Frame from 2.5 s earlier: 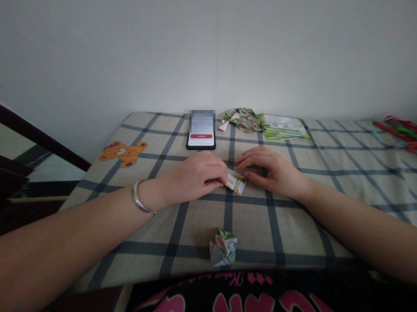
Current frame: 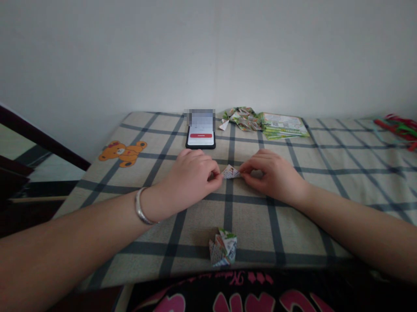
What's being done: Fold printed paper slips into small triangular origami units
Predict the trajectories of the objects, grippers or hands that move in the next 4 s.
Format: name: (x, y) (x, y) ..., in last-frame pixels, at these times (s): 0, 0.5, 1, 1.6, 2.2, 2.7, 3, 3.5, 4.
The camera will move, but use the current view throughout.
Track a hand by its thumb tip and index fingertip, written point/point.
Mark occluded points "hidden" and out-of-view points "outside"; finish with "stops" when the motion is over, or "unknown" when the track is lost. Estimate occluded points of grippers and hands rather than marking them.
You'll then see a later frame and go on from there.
left hand: (221, 175)/(213, 179) (222, 175)/(211, 180) (223, 173)/(228, 165) (228, 178)/(227, 170) (227, 178)/(226, 169) (226, 178)/(226, 168) (226, 179)/(228, 174) (222, 186)/(225, 186) (212, 188)/(223, 187)
right hand: (245, 176)/(241, 174) (244, 174)/(237, 175) (240, 177)/(234, 175) (240, 177)/(239, 179) (239, 176)/(236, 176) (238, 185)/(234, 183) (240, 181)/(233, 184) (245, 181)/(238, 183) (246, 182)/(239, 182)

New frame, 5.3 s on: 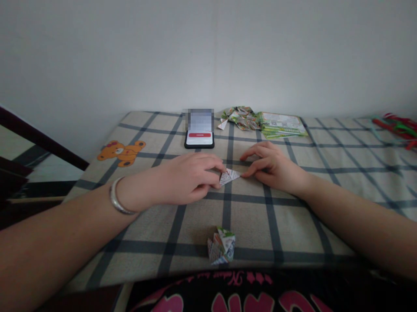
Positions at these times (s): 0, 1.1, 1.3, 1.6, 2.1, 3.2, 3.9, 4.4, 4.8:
left hand: (208, 185)/(217, 191) (223, 185)/(227, 175) (224, 183)/(225, 173) (222, 173)/(223, 171) (225, 171)/(226, 167) (228, 175)/(228, 168) (226, 180)/(229, 172) (224, 187)/(232, 181) (221, 184)/(222, 185)
right hand: (250, 172)/(243, 179) (239, 176)/(234, 176) (240, 175)/(235, 174) (242, 176)/(235, 173) (239, 181)/(236, 175) (241, 178)/(237, 172) (235, 182)/(236, 176) (237, 183)/(236, 182) (240, 186)/(234, 185)

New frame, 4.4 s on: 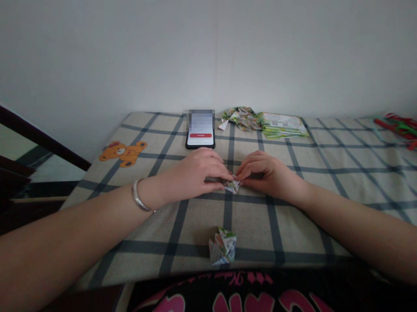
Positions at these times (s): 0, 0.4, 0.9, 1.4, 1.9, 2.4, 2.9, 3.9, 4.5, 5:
folded printed paper slip: (233, 185) (231, 184) (230, 184) (231, 182) (233, 182) (236, 175) (235, 177) (235, 172) (234, 175) (232, 168)
left hand: (226, 188)/(234, 182) (223, 185)/(224, 186) (222, 184)/(222, 187) (227, 187)/(229, 172) (227, 187)/(230, 173) (230, 178)/(231, 173) (232, 176)/(224, 181) (234, 174)/(228, 175) (232, 178)/(228, 178) (225, 173)/(227, 174)
right hand: (239, 184)/(238, 183) (242, 187)/(236, 186) (243, 194)/(234, 192) (243, 198)/(235, 195) (234, 196)/(236, 175) (237, 182)/(237, 181) (235, 183)/(238, 187) (238, 176)/(237, 175) (239, 178)/(237, 178) (242, 178)/(240, 178)

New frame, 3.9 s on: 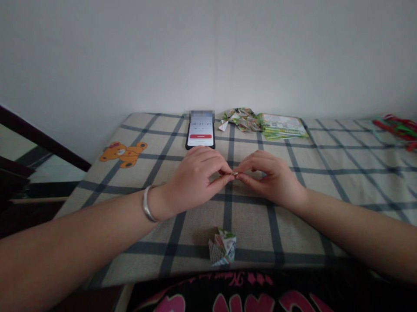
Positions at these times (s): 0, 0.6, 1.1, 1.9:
left hand: (233, 175)/(228, 176) (232, 179)/(228, 179) (225, 175)/(227, 175) (220, 172)/(226, 166)
right hand: (237, 177)/(236, 176) (239, 179)/(237, 179) (242, 179)/(240, 179) (245, 175)/(248, 172)

